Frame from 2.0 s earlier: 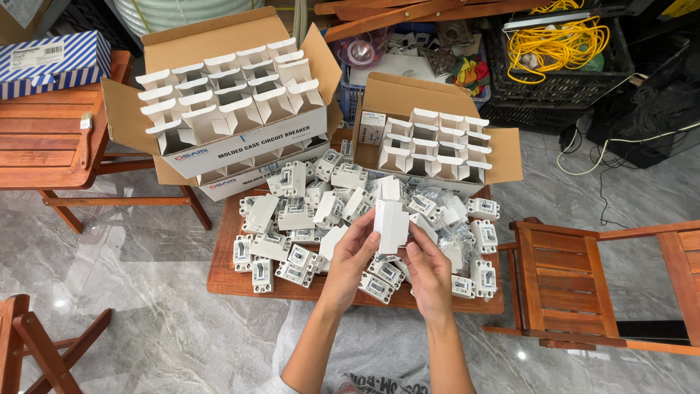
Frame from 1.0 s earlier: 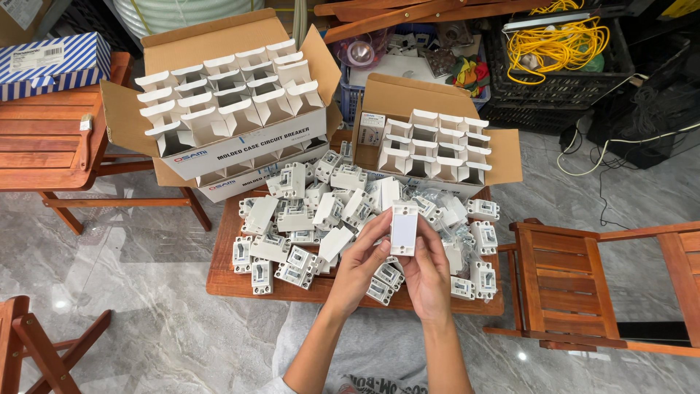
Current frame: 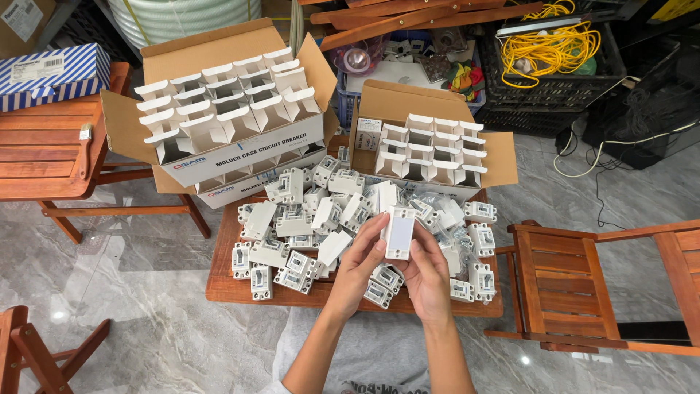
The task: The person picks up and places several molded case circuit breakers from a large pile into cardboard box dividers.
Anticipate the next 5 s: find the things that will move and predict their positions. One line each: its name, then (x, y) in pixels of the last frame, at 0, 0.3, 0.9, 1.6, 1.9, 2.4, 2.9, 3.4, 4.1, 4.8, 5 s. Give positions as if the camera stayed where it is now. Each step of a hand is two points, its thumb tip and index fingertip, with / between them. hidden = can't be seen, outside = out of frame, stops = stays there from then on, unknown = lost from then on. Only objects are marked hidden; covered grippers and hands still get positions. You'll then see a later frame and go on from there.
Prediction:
left hand: (383, 243)/(387, 216) (379, 241)/(383, 213) (387, 241)/(382, 218) (383, 240)/(386, 218) (382, 240)/(385, 219) (388, 246)/(393, 226) (383, 243)/(394, 225) (380, 244)/(388, 228) (383, 245)/(386, 222) (399, 261)/(388, 219) (401, 268)/(391, 224)
right hand: (414, 245)/(411, 219) (411, 243)/(409, 219) (405, 245)/(406, 217) (415, 245)/(412, 224) (411, 246)/(409, 223) (414, 248)/(410, 223) (418, 248)/(404, 230) (416, 246)/(390, 243) (415, 245)/(393, 238) (417, 244)/(404, 229) (418, 244)/(405, 231)

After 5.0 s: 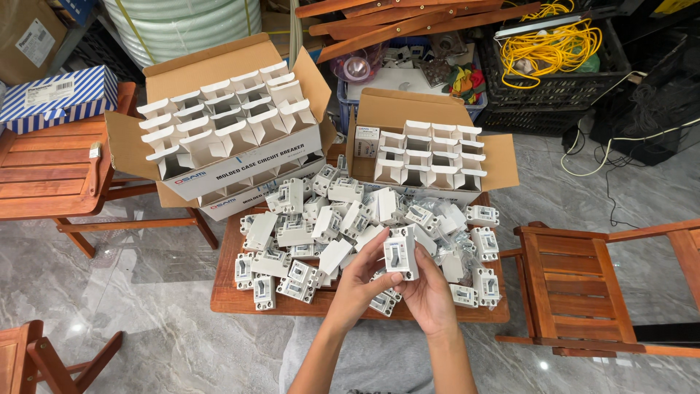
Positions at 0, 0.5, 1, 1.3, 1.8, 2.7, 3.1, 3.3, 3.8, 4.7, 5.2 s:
white circuit breaker: (400, 254) (402, 255) (399, 257) (398, 260) (398, 261) (396, 251) (423, 250) (427, 249) (437, 248) (393, 281) (381, 265)
small white product box: (393, 141) (393, 141) (393, 141) (393, 141) (393, 141) (393, 141) (393, 141) (391, 138) (393, 132) (368, 284) (366, 286)
left hand: (399, 276)/(389, 231) (398, 282)/(394, 239) (395, 277)/(391, 243) (394, 276)/(391, 245) (393, 276)/(392, 245) (395, 267)/(393, 237) (396, 160)/(388, 151) (400, 133)/(388, 138) (400, 122)/(384, 150) (389, 303)/(374, 259) (387, 290)/(364, 255)
right hand: (417, 251)/(403, 237) (420, 250)/(405, 242) (413, 254)/(406, 241) (412, 255)/(403, 238) (413, 255)/(403, 237) (403, 260)/(400, 239) (435, 251)/(423, 240) (441, 252)/(431, 237) (450, 252)/(443, 239) (408, 285)/(395, 259) (383, 271)/(392, 247)

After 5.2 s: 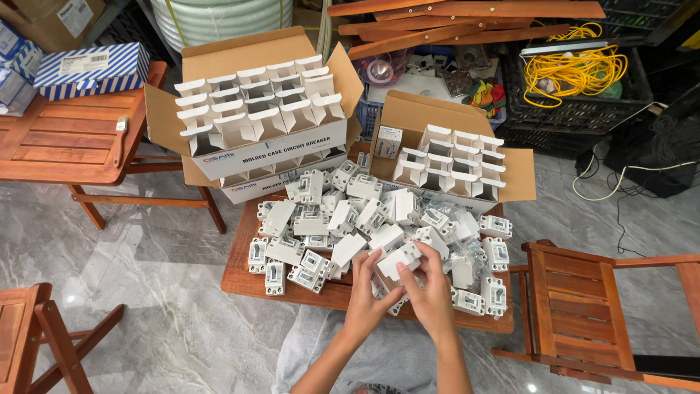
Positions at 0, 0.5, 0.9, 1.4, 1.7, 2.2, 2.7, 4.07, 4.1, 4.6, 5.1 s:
white circuit breaker: (399, 262) (390, 265) (387, 268) (385, 264) (385, 270) (382, 272) (394, 266) hidden hidden (402, 266) hidden
small white product box: (385, 279) (384, 280) (385, 281) (386, 276) (388, 277) (388, 280) (397, 270) (397, 274) (397, 274) (404, 269) (403, 274)
small clear bag of screws: hidden hidden hidden hidden hidden (467, 228) (468, 233) (400, 267) (399, 268) hidden hidden
left hand: (401, 287)/(382, 251) (400, 286)/(381, 250) (398, 288)/(384, 251) (396, 289)/(380, 251) (382, 283)/(380, 252) (403, 302)/(373, 254) (404, 285)/(387, 246) (401, 281)/(395, 248) (400, 281)/(394, 247) (410, 283)/(399, 250) (407, 288)/(395, 252)
right hand: (401, 267)/(411, 245) (378, 280)/(392, 258) (381, 282)/(386, 249) (382, 281)/(390, 268) (379, 288)/(396, 290) (419, 270)/(418, 259) (474, 241)/(473, 235) (413, 281)/(400, 270) (413, 281)/(398, 267) (411, 279)/(419, 249) (405, 277)/(411, 251)

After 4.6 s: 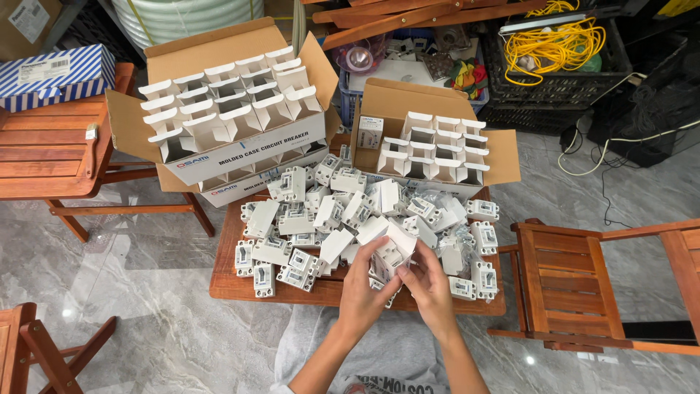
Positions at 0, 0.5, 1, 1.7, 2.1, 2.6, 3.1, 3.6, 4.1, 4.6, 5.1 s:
small white product box: (390, 260) (390, 265) (387, 265) (395, 259) (394, 240) (403, 106) (401, 116) (397, 127) stops
left hand: (399, 273)/(386, 241) (397, 278)/(382, 243) (391, 277)/(375, 241) (388, 267)/(390, 245) (388, 254)/(382, 231) (405, 205)/(380, 174) (403, 203)/(375, 179) (405, 205)/(375, 181) (405, 207)/(375, 184) (382, 199)/(377, 183) (341, 289)/(346, 275)
right hand: (400, 269)/(407, 238) (394, 267)/(399, 240) (391, 268)/(388, 243) (409, 250)/(405, 235) (399, 245)/(403, 204) (403, 119)/(419, 94) (402, 120)/(401, 99) (400, 136)/(400, 122) (401, 131)/(400, 126) (456, 204)/(449, 195) (376, 305)/(382, 278)

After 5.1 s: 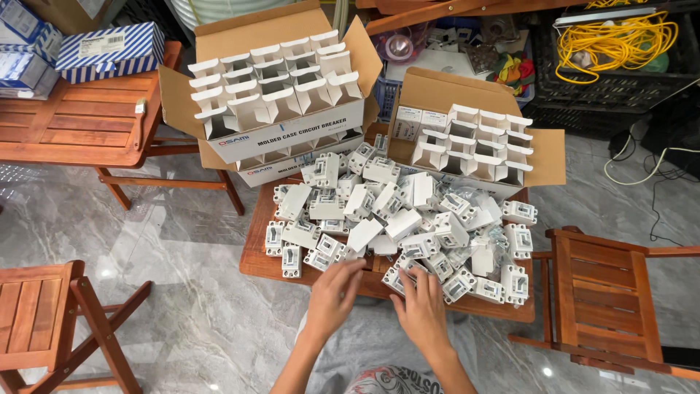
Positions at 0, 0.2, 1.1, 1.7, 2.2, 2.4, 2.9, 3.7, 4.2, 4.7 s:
white circuit breaker: (398, 280) (395, 288) (394, 230) (391, 239) (394, 243) (396, 243) (399, 245) (405, 250) (408, 251) (395, 234)
left hand: (360, 275)/(366, 263) (362, 293)/(369, 282) (377, 224)/(394, 212) (373, 224)/(399, 232) (376, 225)/(402, 230) (377, 225)/(403, 230) (380, 229)/(407, 229) (387, 239)/(407, 231) (390, 240)/(410, 234) (378, 229)/(397, 222)
right hand: (393, 295)/(401, 270) (394, 297)/(393, 279) (399, 248)/(407, 224) (389, 259)/(405, 226) (394, 258)/(407, 226) (396, 258)/(409, 225) (399, 259)/(412, 225) (409, 248)/(414, 231) (414, 245)/(415, 235) (413, 248)/(409, 229)

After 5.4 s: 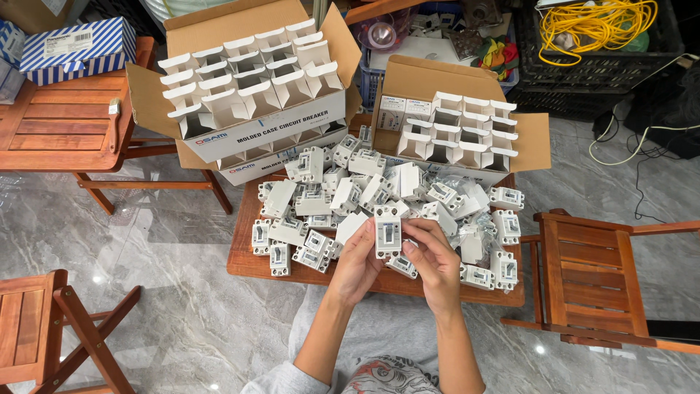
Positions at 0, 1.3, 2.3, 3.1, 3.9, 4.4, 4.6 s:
left hand: (370, 224)/(387, 215) (378, 228)/(393, 218) (373, 226)/(387, 215) (369, 221)/(386, 225) (384, 234)/(387, 207) (376, 224)/(385, 212) (375, 224)/(385, 211)
right hand: (405, 246)/(402, 225) (391, 259)/(398, 233) (403, 254)/(401, 225) (395, 252)/(394, 224) (412, 245)/(407, 224) (395, 256)/(405, 224) (395, 255)/(403, 225)

